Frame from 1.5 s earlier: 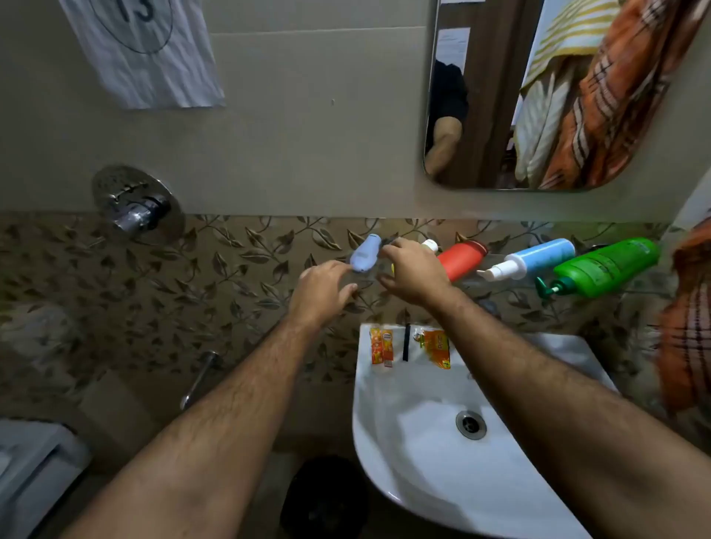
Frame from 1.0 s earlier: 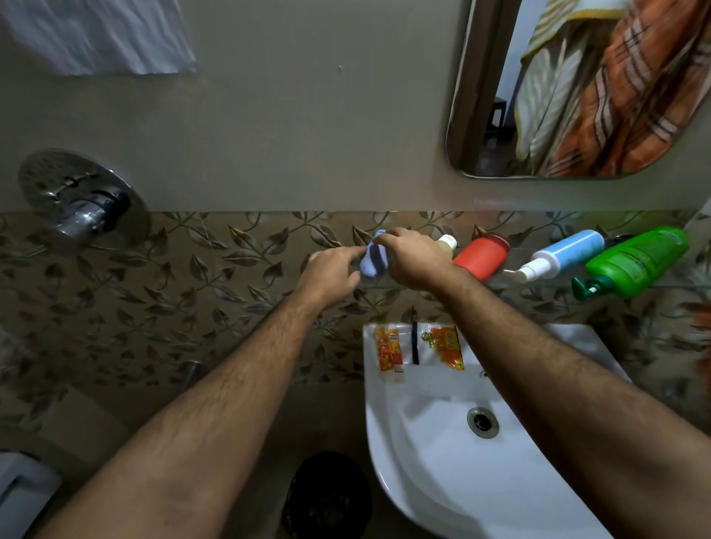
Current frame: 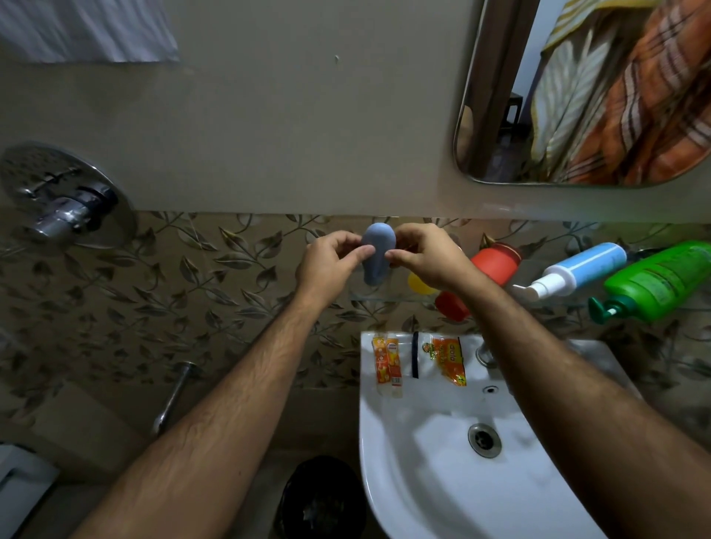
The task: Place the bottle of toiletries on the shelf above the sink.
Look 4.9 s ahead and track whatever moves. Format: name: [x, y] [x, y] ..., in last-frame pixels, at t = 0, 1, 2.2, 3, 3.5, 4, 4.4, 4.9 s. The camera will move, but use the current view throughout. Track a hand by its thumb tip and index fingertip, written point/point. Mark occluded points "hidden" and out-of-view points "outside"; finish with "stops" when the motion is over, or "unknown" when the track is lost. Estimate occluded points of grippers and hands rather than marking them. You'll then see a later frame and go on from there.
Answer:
yellow squeeze bottle: [421, 283] [434, 274] [445, 259] [436, 254] stops
red conditioner bottle: [484, 275] [484, 275] [484, 275] [484, 275] [484, 275] [497, 284] [533, 251] [536, 226]
left hand: [369, 249]/[364, 242] [415, 296]/[415, 274] [431, 259]/[423, 245] [424, 273]/[411, 251] [415, 285]/[410, 262] [443, 322]/[447, 285] [500, 264]/[491, 226] [499, 264]/[483, 230]
right hand: [386, 253]/[386, 246] [452, 251]/[431, 244] [439, 266]/[428, 247] [442, 264]/[436, 241] [456, 261]/[448, 234] [496, 301]/[474, 274] [513, 270]/[501, 243] [530, 231]/[521, 217]

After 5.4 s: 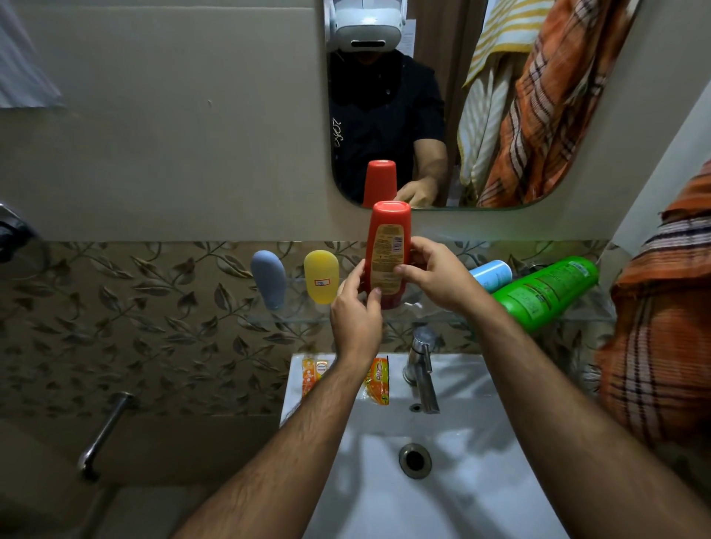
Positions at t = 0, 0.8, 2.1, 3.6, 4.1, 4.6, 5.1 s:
light blue pump bottle: [490, 277] [490, 277] [468, 260] [451, 267] stops
green pump shampoo bottle: [544, 293] [544, 293] [544, 293] [544, 293] [544, 293] [535, 295] [541, 271]
left hand: [376, 288]/[362, 258] [373, 294]/[354, 267] [451, 277]/[438, 246] [444, 299]/[428, 270] [441, 307]/[434, 285] [489, 326]/[483, 320] [522, 255]/[533, 268]
right hand: [396, 269]/[390, 248] [396, 276]/[392, 247] [473, 269]/[475, 238] [461, 292]/[451, 263] [467, 288]/[469, 249] [539, 330]/[519, 280] [553, 295]/[552, 255]

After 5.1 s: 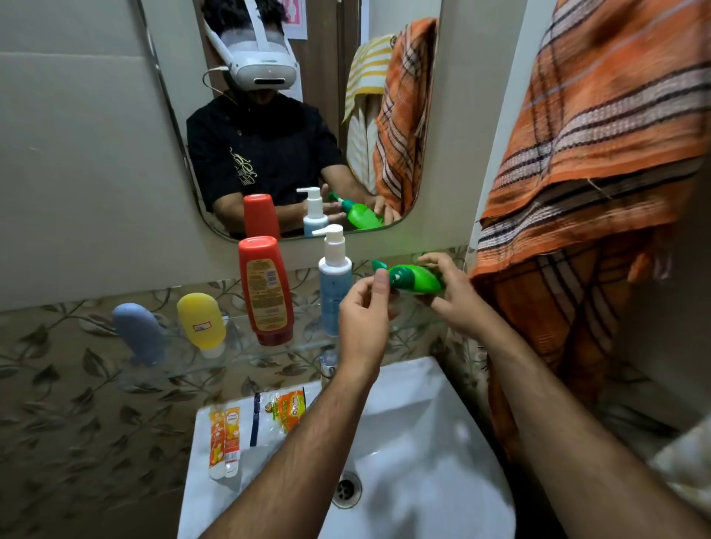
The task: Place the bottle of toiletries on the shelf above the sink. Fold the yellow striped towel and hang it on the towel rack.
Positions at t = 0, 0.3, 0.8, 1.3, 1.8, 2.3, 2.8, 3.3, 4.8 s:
green pump shampoo bottle: [413, 280] [425, 262] [424, 255] [417, 256] [417, 257] stops
left hand: [381, 270]/[396, 280] [409, 269]/[396, 245] [414, 294]/[400, 265] [402, 295]/[392, 271] [401, 295]/[391, 271] [402, 296]/[389, 269] [414, 311]/[393, 279] [411, 346]/[393, 300] unknown
right hand: [425, 299]/[418, 265] [435, 272]/[429, 243] [436, 280]/[436, 260] [429, 292]/[428, 279] [428, 291]/[428, 278] [426, 293]/[424, 278] [419, 292]/[438, 269] [422, 320]/[435, 299] unknown

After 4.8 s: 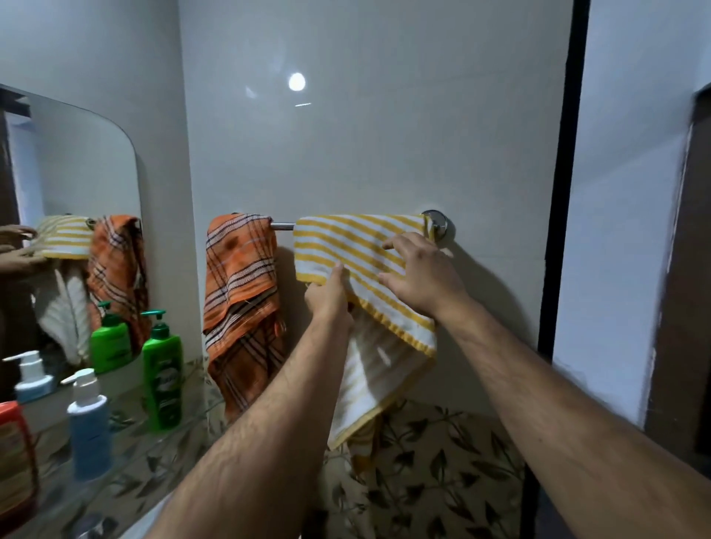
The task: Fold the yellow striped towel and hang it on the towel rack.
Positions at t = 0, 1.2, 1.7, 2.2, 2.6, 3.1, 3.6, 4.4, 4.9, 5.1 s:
yellow and white striped towel: [369, 311] [411, 383] [389, 481] outside outside outside outside outside outside outside
left hand: [342, 260]/[338, 274] [336, 203]/[341, 218] [293, 279]/[291, 301] [193, 385]/[166, 421] outside outside outside outside outside outside
right hand: [375, 275]/[381, 246] [373, 298]/[365, 301] [335, 385]/[301, 357] [292, 464]/[255, 457] outside outside [164, 514]/[148, 524] [55, 533]/[65, 530] outside outside

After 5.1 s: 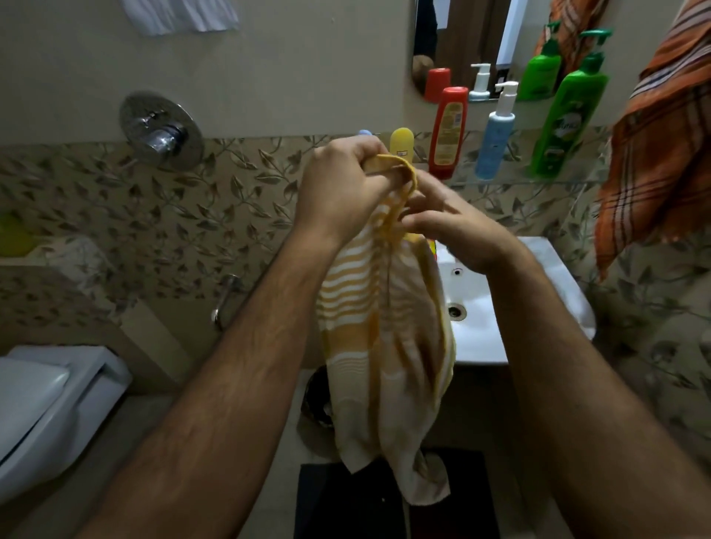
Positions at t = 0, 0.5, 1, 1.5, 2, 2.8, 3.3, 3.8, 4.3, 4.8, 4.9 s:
yellow and white striped towel: [384, 322] [392, 336] [395, 359] [434, 332] [451, 342] [464, 353] [466, 365] [446, 386] [413, 358] [392, 368] [379, 377]
left hand: [405, 168]/[388, 176] [366, 228]/[363, 225] [414, 244]/[407, 247] [389, 279]/[391, 287] [433, 249]/[439, 254] [428, 321]/[430, 331] [394, 315]/[397, 328] [420, 314]/[423, 315] [374, 307]/[376, 313] [362, 305]/[365, 311] [370, 312]/[376, 314]
right hand: [399, 226]/[378, 185] [426, 199]/[415, 208] [406, 225]/[400, 233] [510, 192]/[501, 201] [457, 246]/[452, 240] [481, 259]/[485, 266] [492, 283]/[486, 280] [425, 317]/[423, 325] [448, 283]/[445, 264] [404, 292]/[399, 277] [381, 312]/[370, 285]

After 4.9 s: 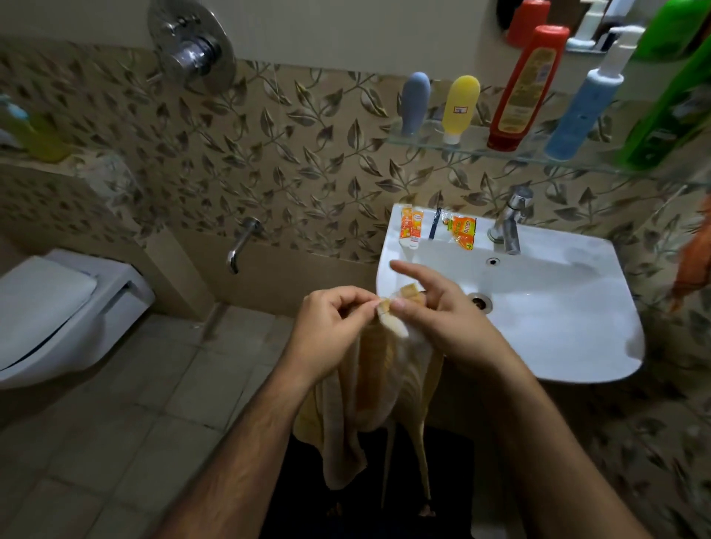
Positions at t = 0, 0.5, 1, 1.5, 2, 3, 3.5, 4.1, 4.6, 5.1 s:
yellow and white striped towel: [372, 378] [358, 377] [373, 386] [373, 372] [357, 377] [355, 388] [360, 377] [356, 383] [351, 395] [360, 379]
left hand: [377, 301]/[384, 304] [357, 323]/[357, 334] [372, 300]/[377, 305] [347, 317]/[349, 328] [365, 295]/[367, 300] [360, 300]/[364, 302] [341, 300]/[344, 303] [349, 305]/[350, 310] [368, 302]/[370, 305] [345, 299]/[345, 308]
right hand: [390, 304]/[384, 269] [399, 290]/[396, 303] [393, 309]/[386, 273] [417, 279]/[412, 289] [378, 300]/[372, 262] [368, 304]/[357, 290] [419, 278]/[411, 265] [404, 280]/[398, 290] [370, 303]/[362, 287] [406, 287]/[402, 280]

